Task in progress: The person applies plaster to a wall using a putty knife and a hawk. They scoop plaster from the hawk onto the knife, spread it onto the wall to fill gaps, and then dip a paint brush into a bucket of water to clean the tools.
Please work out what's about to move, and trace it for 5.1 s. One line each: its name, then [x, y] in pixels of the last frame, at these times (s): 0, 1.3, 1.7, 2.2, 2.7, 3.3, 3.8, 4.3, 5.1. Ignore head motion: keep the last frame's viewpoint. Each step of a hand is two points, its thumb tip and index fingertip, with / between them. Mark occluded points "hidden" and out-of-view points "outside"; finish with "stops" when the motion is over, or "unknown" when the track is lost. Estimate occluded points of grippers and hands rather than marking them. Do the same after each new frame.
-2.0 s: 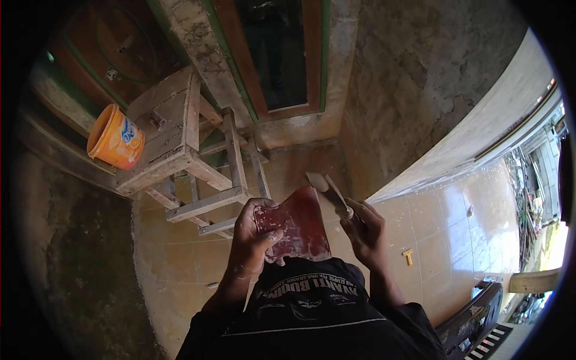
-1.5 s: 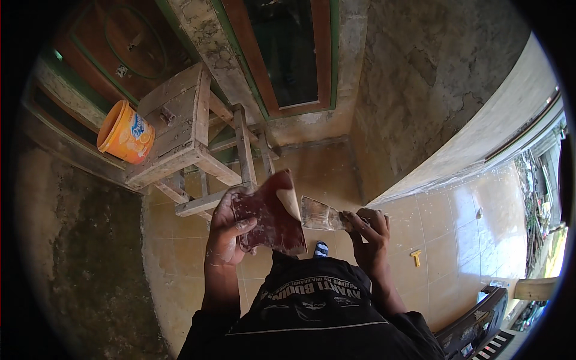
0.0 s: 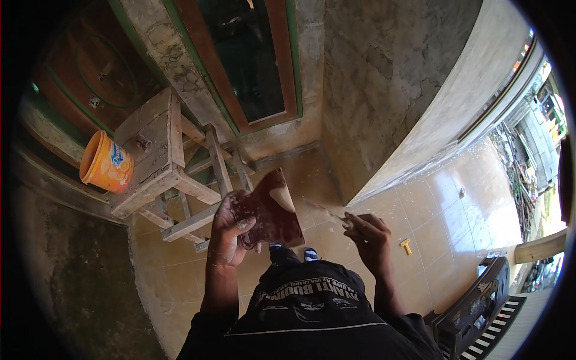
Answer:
red plastic plaster spreader: [270, 213] [231, 211] [250, 219] [257, 231] [234, 203] [268, 225] [252, 225] [237, 203] [241, 217]
metal putty knife: [331, 213] [305, 208] [285, 209] [279, 211] [298, 207] [289, 200] [285, 209] [289, 206] [265, 197]
left hand: [252, 217]/[246, 192] [221, 222]/[210, 203] [248, 230]/[237, 213] [244, 227]/[240, 207] [228, 214]/[211, 200] [259, 229]/[253, 212] [240, 228]/[237, 209] [233, 216]/[219, 202] [227, 215]/[224, 201]
right hand: [345, 234]/[348, 215] [317, 219]/[316, 208] [308, 221]/[302, 229] [308, 218]/[304, 205] [320, 223]/[314, 225] [313, 214]/[307, 223] [312, 213]/[309, 202] [313, 219]/[309, 224] [289, 199]/[280, 186]

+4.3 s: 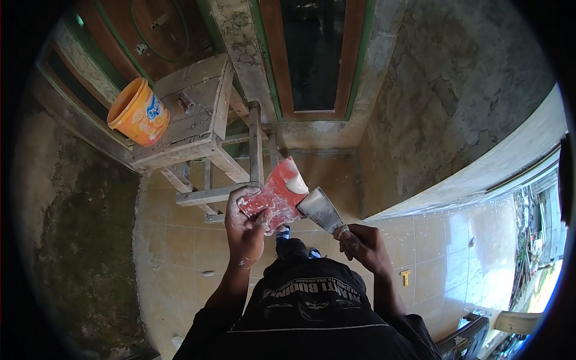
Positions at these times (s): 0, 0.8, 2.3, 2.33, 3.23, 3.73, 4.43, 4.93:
red plastic plaster spreader: [276, 197] [273, 211] [275, 80] [276, 77] [252, 35] outside outside outside
metal putty knife: [324, 213] [301, 195] [294, 74] [295, 72] [304, 37] [277, 26] [283, 25] [285, 22]
left hand: [268, 210]/[257, 191] [261, 205]/[259, 189] [264, 81]/[262, 78] [265, 79]/[262, 76] [237, 39]/[238, 38] outside outside outside
right hand: [345, 233]/[338, 236] [324, 204]/[321, 190] [301, 86]/[299, 74] [302, 84]/[299, 73] [321, 42]/[313, 48] [294, 30]/[288, 35] stops

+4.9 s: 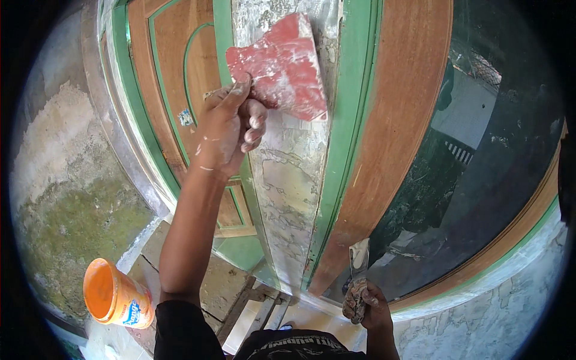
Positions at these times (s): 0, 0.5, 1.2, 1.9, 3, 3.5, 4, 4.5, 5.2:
red plastic plaster spreader: [282, 70] [252, 63] [275, 77] [292, 109] [278, 111] [274, 58] [272, 61] [265, 66] [267, 77]
metal putty knife: [359, 264] [365, 265] [370, 267] [374, 271] [375, 280] [377, 282] [386, 286] [391, 282] [397, 284]
left hand: [245, 78]/[250, 102] [224, 79]/[237, 98] [248, 79]/[255, 98] [255, 102]/[256, 113] [239, 95]/[235, 109] [245, 74]/[253, 91] [251, 81]/[265, 92] [249, 87]/[261, 99] [248, 103]/[258, 111]
right hand: [367, 294]/[356, 289] [371, 293]/[358, 289] [377, 294]/[362, 292] [381, 301]/[367, 297] [381, 308]/[367, 306] [380, 313]/[367, 307] [390, 315]/[376, 310] [393, 313]/[381, 309] [399, 314]/[386, 309]

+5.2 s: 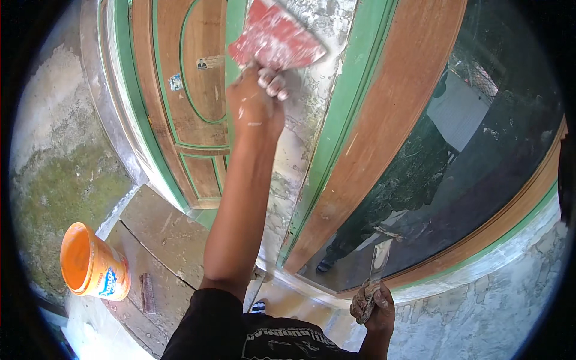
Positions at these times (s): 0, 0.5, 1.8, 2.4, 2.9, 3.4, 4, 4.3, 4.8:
red plastic plaster spreader: [275, 40] [273, 50] [287, 271] [244, 259] [277, 304] [275, 313] [265, 268] [279, 160] [246, 31]
metal putty knife: [379, 263] [376, 263] [313, 263] [308, 276] [310, 260] [305, 266] [322, 266] [329, 259] [349, 250]
left hand: [251, 63]/[261, 71] [251, 76]/[259, 84] [269, 274]/[253, 243] [235, 277]/[218, 258] [262, 310]/[255, 287] [256, 316]/[255, 288] [244, 273]/[227, 225] [241, 159]/[240, 148] [194, 68]/[237, 35]
right hand: [380, 294]/[367, 288] [378, 294]/[364, 289] [330, 278]/[330, 266] [327, 295]/[316, 294] [320, 288]/[313, 274] [316, 297]/[308, 280] [333, 294]/[325, 291] [339, 287]/[331, 286] [355, 277]/[345, 276]

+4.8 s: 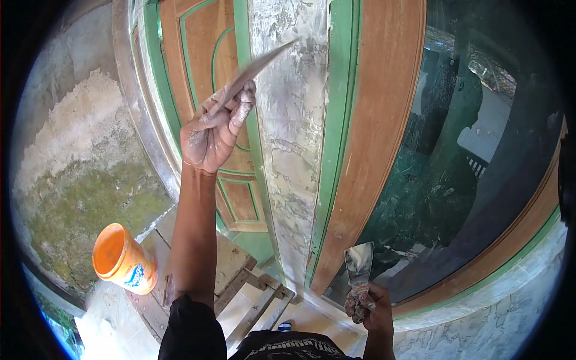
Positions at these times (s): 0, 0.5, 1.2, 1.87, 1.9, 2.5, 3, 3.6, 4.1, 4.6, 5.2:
red plastic plaster spreader: [245, 77] [276, 49] [289, 56] [291, 45] [291, 40] [293, 59] [296, 19] [282, 42] [275, 48] [281, 77] [285, 94]
metal putty knife: [359, 267] [364, 257] [364, 255] [369, 264] [370, 265] [376, 271] [379, 274] [380, 273] [376, 272] [370, 275] [376, 280]
left hand: [208, 110]/[241, 79] [247, 74]/[259, 75] [257, 76]/[272, 78] [259, 54]/[272, 66] [259, 50]/[272, 60] [261, 65]/[273, 81] [258, 21]/[275, 30] [252, 56]/[268, 64] [248, 63]/[265, 71] [260, 82]/[272, 97] [251, 92]/[261, 105]
right hand: [362, 294]/[353, 293] [364, 283]/[355, 283] [363, 282]/[355, 282] [368, 292]/[359, 291] [368, 293]/[359, 291] [372, 299]/[365, 298] [373, 299]/[368, 300] [377, 300]/[371, 300] [372, 300]/[365, 300] [368, 303]/[359, 301] [373, 310]/[365, 308]

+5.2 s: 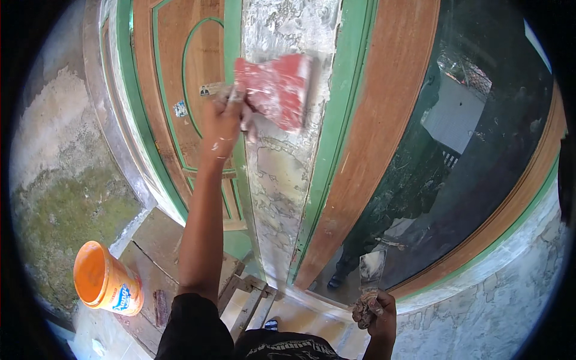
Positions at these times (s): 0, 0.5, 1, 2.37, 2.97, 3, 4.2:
red plastic plaster spreader: [275, 89] [262, 83] [285, 88] [283, 72] [270, 85] [273, 77] [280, 65]
metal putty knife: [371, 272] [371, 275] [372, 276] [347, 249] [342, 244] [343, 244] [356, 244]
left hand: [238, 85]/[247, 100] [239, 83]/[245, 95] [249, 76]/[251, 93] [249, 65]/[253, 85] [244, 92]/[251, 113] [246, 85]/[254, 106] [246, 67]/[251, 88]
right hand: [373, 300]/[364, 299] [372, 304]/[363, 302] [372, 303]/[363, 303] [353, 273]/[344, 277] [354, 267]/[346, 269] [354, 267]/[346, 269] [367, 270]/[358, 272]

